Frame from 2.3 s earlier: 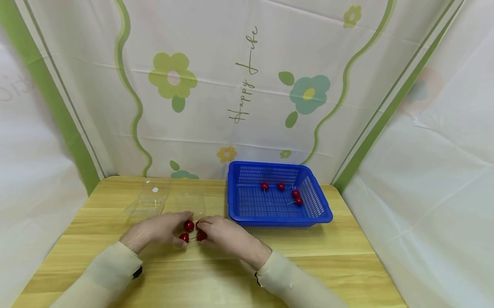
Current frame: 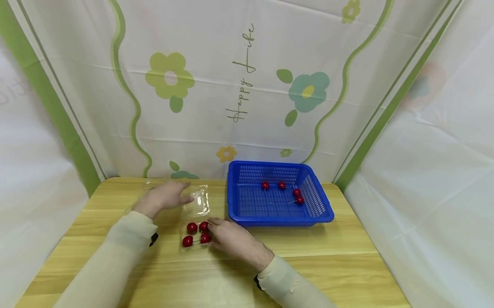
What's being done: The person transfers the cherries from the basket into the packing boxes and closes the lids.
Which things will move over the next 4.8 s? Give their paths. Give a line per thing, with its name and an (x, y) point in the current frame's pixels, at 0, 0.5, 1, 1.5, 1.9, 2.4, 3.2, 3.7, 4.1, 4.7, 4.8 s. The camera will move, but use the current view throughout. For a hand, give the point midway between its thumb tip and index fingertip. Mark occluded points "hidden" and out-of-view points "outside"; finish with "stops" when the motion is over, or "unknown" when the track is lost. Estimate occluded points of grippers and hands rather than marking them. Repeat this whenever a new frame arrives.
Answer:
clear plastic clamshell box: (196, 221) (196, 220) (195, 222) (196, 228) (197, 231) (196, 230) stops
left hand: (190, 193) (187, 191) (186, 200) (190, 216) (194, 231) (190, 238) (191, 236) (189, 236) (186, 235) (186, 229) (185, 228)
right hand: (207, 238) (208, 239) (208, 237) (210, 240) (211, 242) (209, 242) (207, 228) stops

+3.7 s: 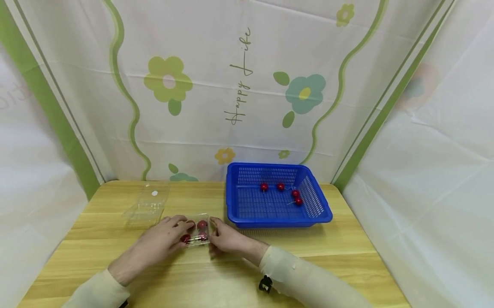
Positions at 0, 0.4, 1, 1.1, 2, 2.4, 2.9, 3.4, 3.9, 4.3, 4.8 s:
clear plastic clamshell box: (196, 231) (194, 231) (196, 229) (196, 228) (196, 228) (194, 223) (190, 214) (183, 206) (177, 195) (173, 189) (172, 189)
red cherry: (191, 225) (191, 225) (193, 223) (194, 222) (189, 218) (188, 217) (184, 208) (179, 200) (171, 189) (169, 184) (170, 183)
left hand: (189, 237) (186, 237) (185, 231) (184, 230) (193, 233) (197, 237) (194, 226) (190, 216) (182, 204) (178, 198) (174, 199)
right hand: (207, 230) (208, 230) (210, 228) (210, 228) (208, 231) (207, 229) (219, 211) (223, 209) stops

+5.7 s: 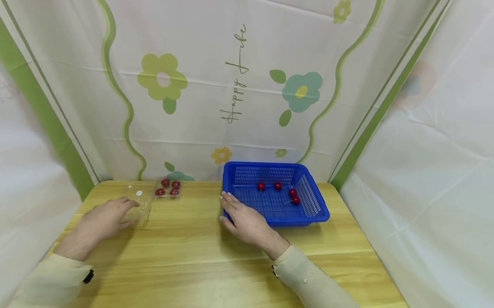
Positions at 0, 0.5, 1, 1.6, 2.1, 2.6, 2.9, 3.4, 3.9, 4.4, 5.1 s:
clear plastic clamshell box with white sticker: (133, 207) (131, 206) (127, 205) (146, 204) (170, 207) (188, 219) (189, 220) (191, 222) (193, 220) hidden hidden
left hand: (132, 217) (123, 220) (121, 219) (144, 223) (170, 227) (188, 236) (196, 234) (190, 223) (190, 232) unknown

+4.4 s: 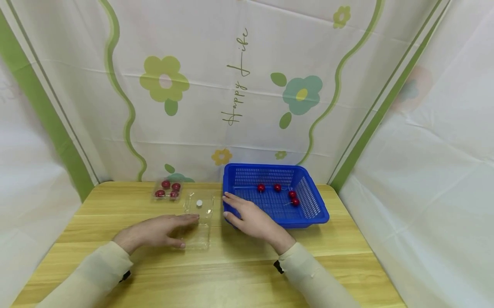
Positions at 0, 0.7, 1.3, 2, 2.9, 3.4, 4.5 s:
red cherry: (295, 202) hidden hidden (293, 201) (292, 206) (284, 202) (250, 197)
right hand: (223, 206) (258, 191) (280, 193) (288, 201) (291, 210) (282, 206) (247, 200)

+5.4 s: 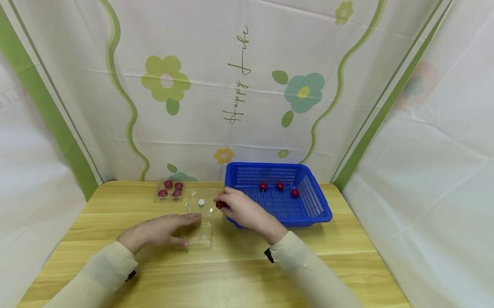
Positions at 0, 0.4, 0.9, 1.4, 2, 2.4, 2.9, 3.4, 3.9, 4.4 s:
red cherry: (221, 204) (211, 213) (204, 224) (204, 225) (208, 222) stops
right hand: (216, 207) (206, 216) (201, 225) (202, 225) (212, 205) (220, 203) (232, 199) (246, 190) (254, 183) (257, 189)

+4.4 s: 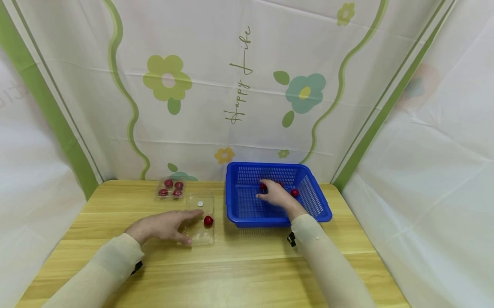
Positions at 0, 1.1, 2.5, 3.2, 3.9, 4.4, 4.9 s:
red cherry: (263, 186) (264, 194) (243, 189) (232, 190) (216, 199) (207, 207) (201, 218)
right hand: (257, 189) (261, 199) (240, 192) (227, 193) (212, 202) (202, 210) (199, 220)

